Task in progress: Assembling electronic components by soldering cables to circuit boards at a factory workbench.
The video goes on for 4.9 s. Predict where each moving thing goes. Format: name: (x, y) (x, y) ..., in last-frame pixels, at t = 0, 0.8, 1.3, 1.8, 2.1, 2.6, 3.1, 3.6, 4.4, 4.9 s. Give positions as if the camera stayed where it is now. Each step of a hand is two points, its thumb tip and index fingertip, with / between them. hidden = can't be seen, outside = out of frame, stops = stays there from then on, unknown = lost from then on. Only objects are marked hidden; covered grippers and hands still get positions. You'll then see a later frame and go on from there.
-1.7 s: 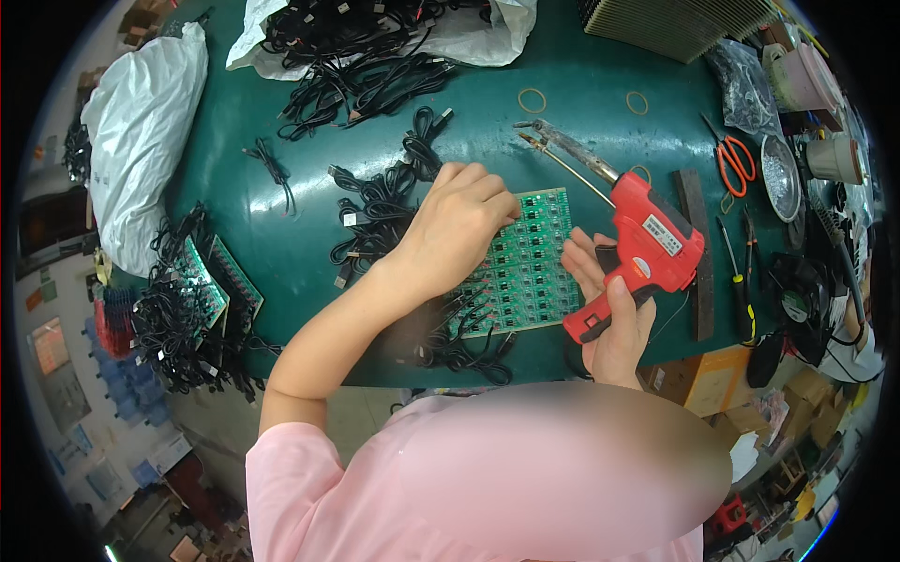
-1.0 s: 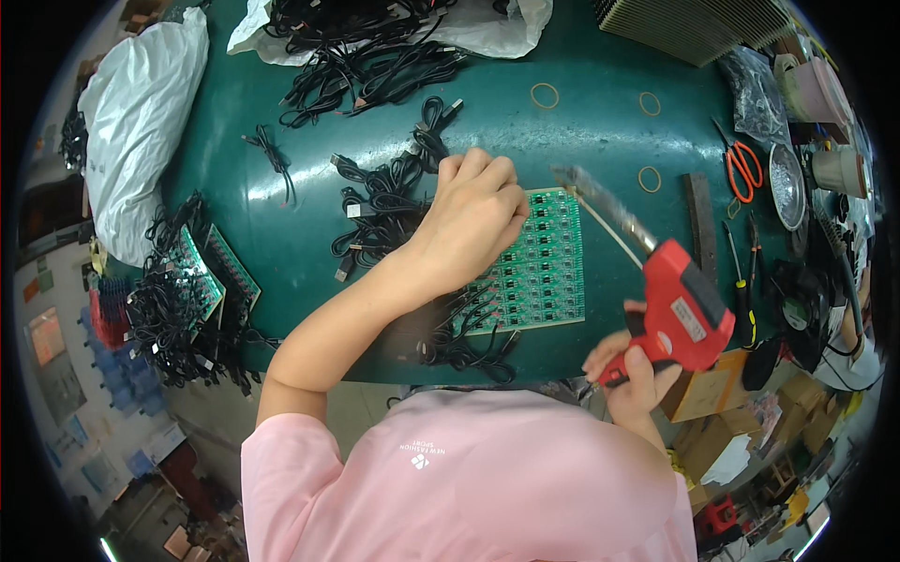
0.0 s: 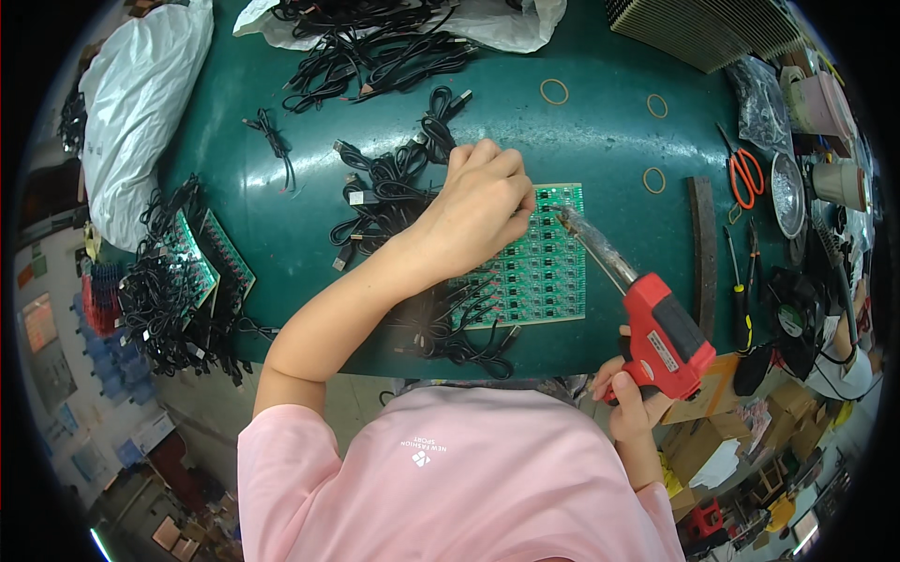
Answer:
red soldering gun: (658, 332) (678, 311) (687, 300) (674, 279) (652, 274) (648, 265) (646, 255) (651, 259) (656, 315) (649, 315)
bundled black USB cable: (273, 142) (273, 142) (295, 134) hidden hidden hidden hidden hidden hidden hidden
left hand: (523, 215)/(523, 204) (274, 196)/(290, 177) (248, 141)/(253, 118) (523, 287)/(531, 267) (548, 312)/(552, 293) (549, 305)/(554, 296) (549, 317)/(557, 304) (537, 285)/(537, 275) (520, 222)/(517, 215) (517, 222)/(515, 218)
right hand: (617, 369)/(625, 338) (640, 350)/(659, 307) (642, 342)/(655, 297) (611, 324)/(641, 272) (568, 314)/(583, 295) (574, 305)/(585, 295) (573, 311)/(585, 300) (587, 314)/(611, 269) (619, 358)/(625, 326) (614, 360)/(621, 335)

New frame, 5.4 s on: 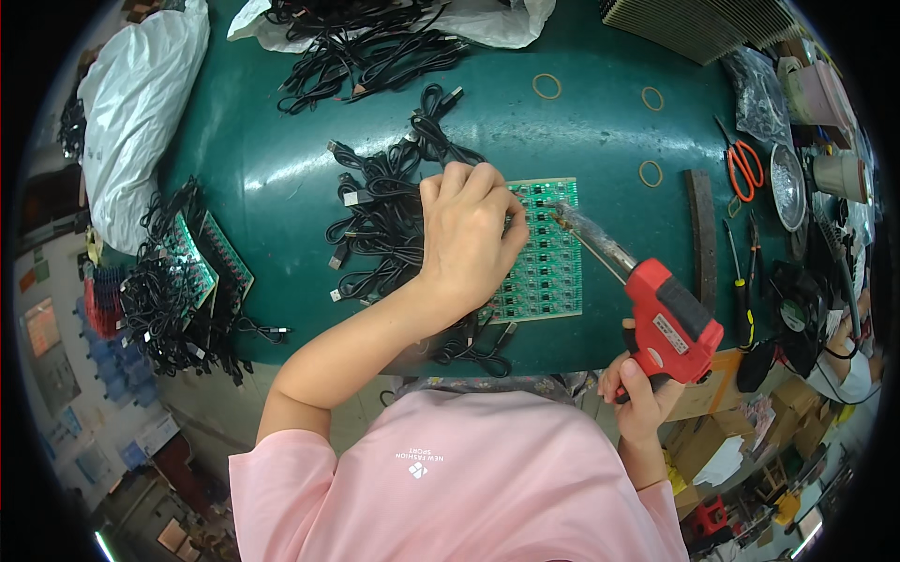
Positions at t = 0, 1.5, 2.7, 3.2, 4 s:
red soldering gun: (665, 316) (661, 321) (638, 331) (679, 325) (700, 311)
left hand: (514, 218)/(511, 214) (511, 221)/(512, 213) (515, 228)/(520, 216) (515, 228)/(518, 219) (465, 246)/(491, 232)
right hand: (632, 357)/(640, 318) (624, 362)/(633, 321) (604, 375)/(615, 343) (636, 362)/(648, 316) (658, 341)/(671, 300)

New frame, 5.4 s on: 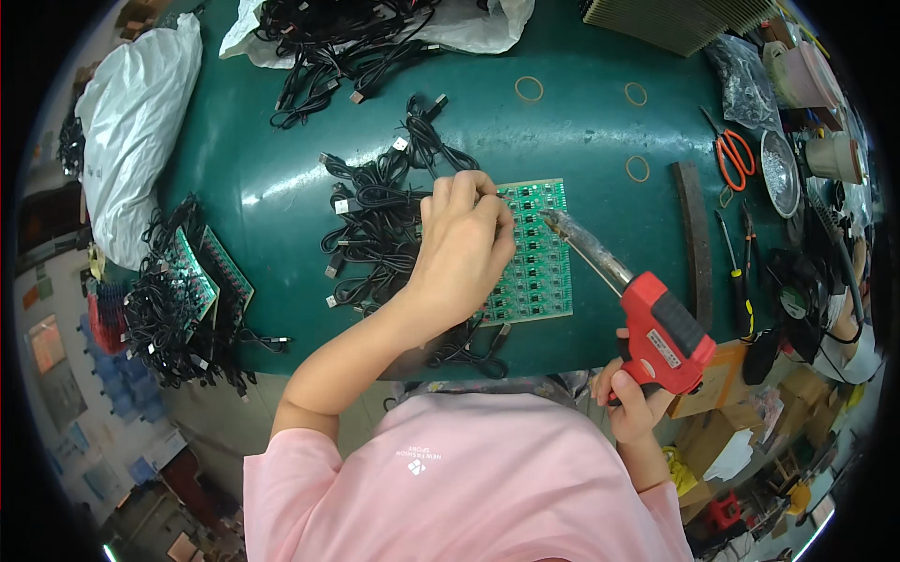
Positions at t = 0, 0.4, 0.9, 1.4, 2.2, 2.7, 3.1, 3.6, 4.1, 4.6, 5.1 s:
red soldering gun: (657, 329) (644, 337) (640, 330) (638, 328) (653, 332) (650, 340) (647, 346) (635, 340) (656, 348) (668, 329) (687, 327)
left hand: (503, 232)/(501, 221) (505, 235)/(503, 224) (505, 233)/(503, 222) (504, 234)/(502, 222) (504, 233)/(508, 221) (509, 236)/(513, 228) (506, 236)/(506, 230) (506, 240)/(507, 232) (507, 239)/(508, 231) (498, 208)/(496, 197) (383, 155)/(387, 137)
right hand: (619, 369)/(628, 324) (609, 378)/(616, 340) (601, 374)/(609, 337) (601, 371)/(610, 342) (616, 371)/(626, 326) (613, 379)/(625, 335) (610, 386)/(623, 343) (599, 382)/(608, 349) (607, 387)/(609, 384) (627, 366)/(641, 319) (643, 359)/(658, 314)

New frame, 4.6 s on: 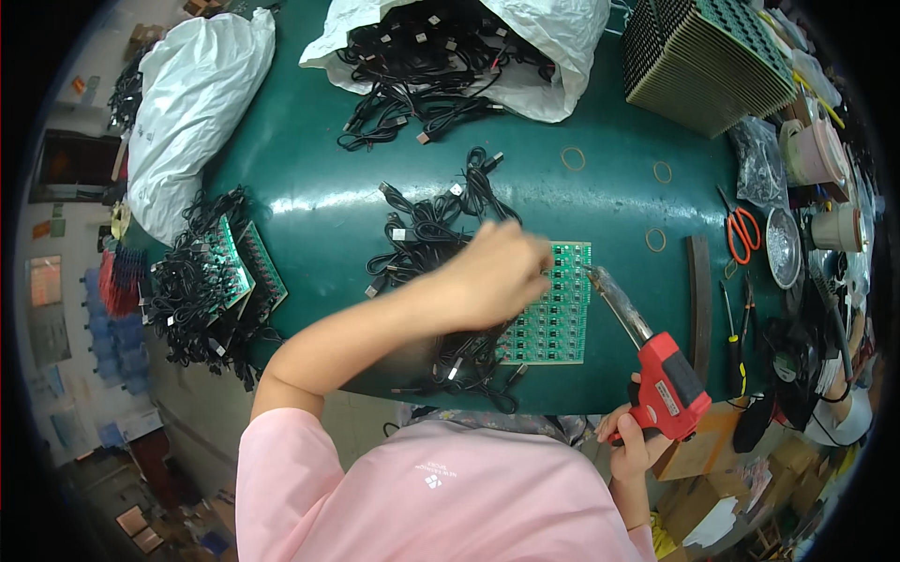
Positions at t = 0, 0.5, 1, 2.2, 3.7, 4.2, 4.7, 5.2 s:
red soldering gun: (665, 382) (683, 381) (684, 378) (635, 299) (644, 390) (640, 384) (660, 389) (656, 391)
bundled black USB cable: hidden (446, 219) (444, 262) (449, 262) (434, 248) stops
left hand: (529, 259)/(528, 250) (437, 195)/(442, 180) (529, 265)/(527, 254) (532, 330)/(538, 323) (528, 291)/(530, 284) (531, 289)/(531, 284) (530, 290)/(530, 284) (528, 297)/(536, 288)
right hand: (626, 413)/(642, 373) (641, 407)/(658, 369) (638, 405)/(657, 366) (563, 341)/(582, 314) (614, 428)/(622, 397) (610, 422)/(617, 398) (625, 427)/(636, 390) (621, 428)/(632, 391)

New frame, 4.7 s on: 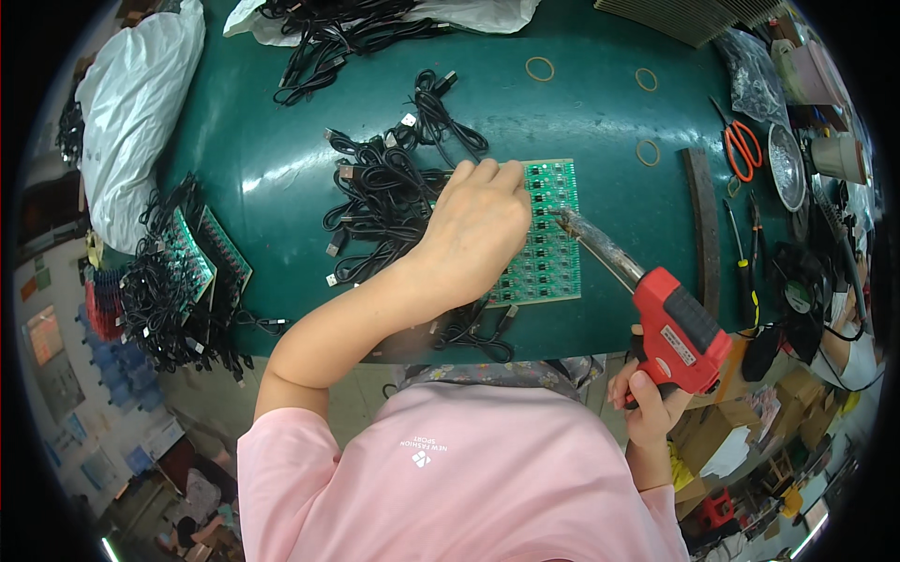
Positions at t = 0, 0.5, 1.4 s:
red soldering gun: (671, 325) (666, 326) (647, 339)
right hand: (636, 370)/(644, 326) (631, 371)/(639, 326) (611, 383)/(618, 355)

